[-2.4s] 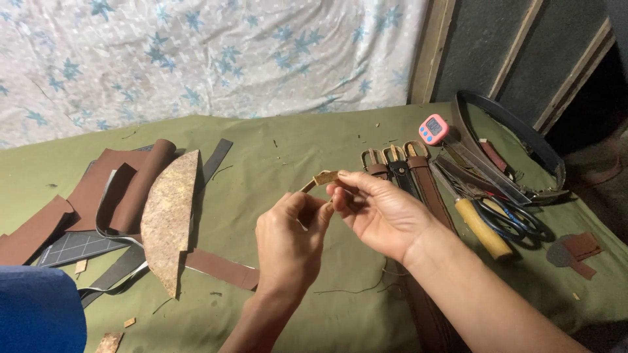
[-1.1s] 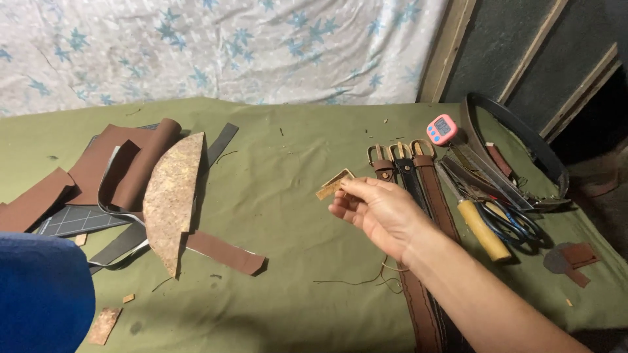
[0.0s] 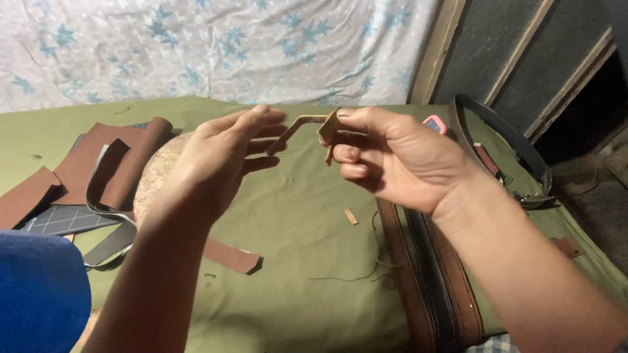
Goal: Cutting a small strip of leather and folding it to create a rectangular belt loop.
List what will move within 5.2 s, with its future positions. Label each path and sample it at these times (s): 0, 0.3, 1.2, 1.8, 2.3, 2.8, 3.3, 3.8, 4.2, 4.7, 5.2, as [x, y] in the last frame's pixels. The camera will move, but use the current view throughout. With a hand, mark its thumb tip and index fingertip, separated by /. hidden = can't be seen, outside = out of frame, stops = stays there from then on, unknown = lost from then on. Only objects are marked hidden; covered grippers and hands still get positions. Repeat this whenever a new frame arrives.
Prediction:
U-shaped tan leather strip: [306, 119] [303, 116] [295, 111] [304, 125] [302, 101] [302, 99] [314, 98] [303, 99] [309, 111] [315, 129] [314, 106]
short flat tan leather piece: [329, 127] [326, 122] [317, 159] [311, 160] [308, 143] [304, 143] [312, 145] [315, 146] [316, 152] [318, 165] [318, 154]
left hand: [264, 106]/[286, 118] [285, 133]/[298, 124] [273, 129]/[285, 116] [288, 132]/[301, 124] [290, 127]/[279, 94] [283, 122]/[287, 126] [295, 137]/[297, 138] [301, 140]/[307, 141] [299, 145]/[303, 148] [304, 156]/[308, 158] [299, 141]/[303, 141]
right hand: [338, 119]/[328, 122] [332, 110]/[321, 119] [327, 143]/[323, 147] [320, 146]/[321, 155] [324, 129]/[325, 133] [321, 129]/[322, 134] [327, 132]/[325, 138] [322, 128]/[322, 133] [325, 142]/[328, 138] [331, 160]/[332, 157] [330, 142]/[327, 142]

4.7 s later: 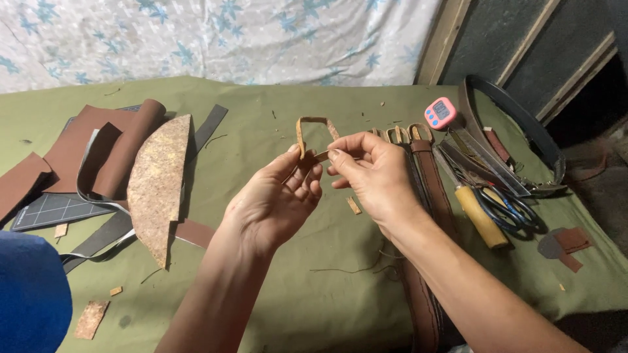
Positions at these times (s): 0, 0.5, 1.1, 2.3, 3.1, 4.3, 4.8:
U-shaped tan leather strip: [313, 120] [312, 95] [305, 103] [308, 124] [309, 127] [303, 126] [310, 120]
short flat tan leather piece: [317, 158] [316, 148] [315, 153] [320, 161] [317, 171] [312, 172] [314, 165]
left hand: [301, 149]/[306, 151] [295, 134]/[300, 133] [291, 141]/[299, 138] [307, 153]/[293, 137] [297, 158]/[295, 151] [291, 164]/[290, 156] [286, 154]/[289, 150]
right hand: [330, 153]/[332, 149] [329, 136]/[326, 134] [329, 145]/[335, 132] [335, 155]/[339, 145] [332, 165]/[335, 154] [331, 148]/[323, 155] [333, 149]/[325, 154]

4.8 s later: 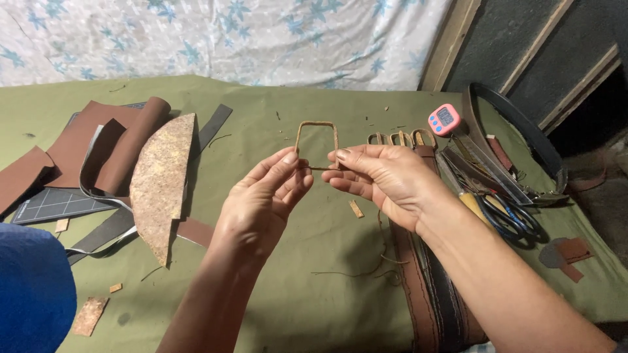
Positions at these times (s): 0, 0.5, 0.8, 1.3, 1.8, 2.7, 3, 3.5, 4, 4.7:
U-shaped tan leather strip: [317, 123] [314, 122] [313, 124] [310, 127] [312, 131] [322, 178] [311, 187] [294, 207] [285, 203] [295, 189]
short flat tan leather piece: [320, 168] [312, 172] [311, 174] [311, 176] [313, 179] [323, 212] [319, 220] [330, 233] [322, 202] [322, 202]
left hand: [293, 156]/[295, 152] [287, 159]/[294, 154] [289, 163]/[294, 157] [289, 168]/[293, 163] [292, 173]/[295, 170] [307, 202]/[309, 202] [306, 201]/[296, 200] [308, 208]/[306, 199] [281, 208]/[279, 198] [299, 197]/[293, 188]
right hand: [339, 152]/[331, 156] [337, 151]/[329, 155] [336, 154]/[329, 156] [334, 160]/[327, 159] [335, 165]/[329, 162] [342, 206]/[336, 203] [337, 213]/[330, 209] [337, 227]/[329, 222] [343, 210]/[347, 196] [501, 216]/[517, 208]

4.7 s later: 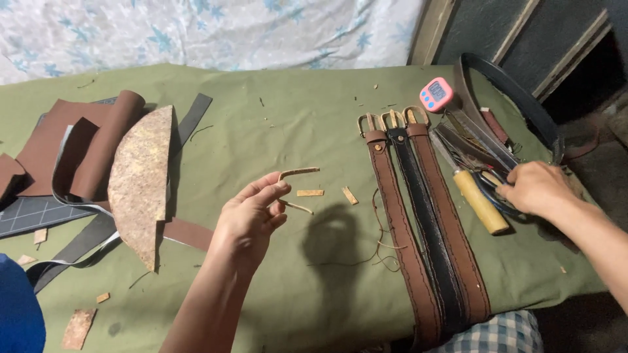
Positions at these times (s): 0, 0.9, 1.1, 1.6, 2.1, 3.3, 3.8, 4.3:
U-shaped tan leather strip: [282, 177] [274, 152] [279, 150] [287, 155] [280, 160] [297, 136] [301, 128] [308, 148]
left hand: [286, 186]/[280, 177] [283, 160]/[273, 143] [281, 157]/[279, 138] [295, 162]/[282, 140] [284, 165]/[274, 145] [294, 157]/[308, 154] [281, 152]/[291, 147] [295, 168]/[301, 163]
right hand: [496, 189]/[511, 179] [317, 181]/[336, 140] [325, 158]/[324, 143] [329, 145]/[320, 138] [329, 145]/[327, 141] [312, 138]/[290, 119] [305, 108]/[309, 129] [312, 143]/[313, 150]

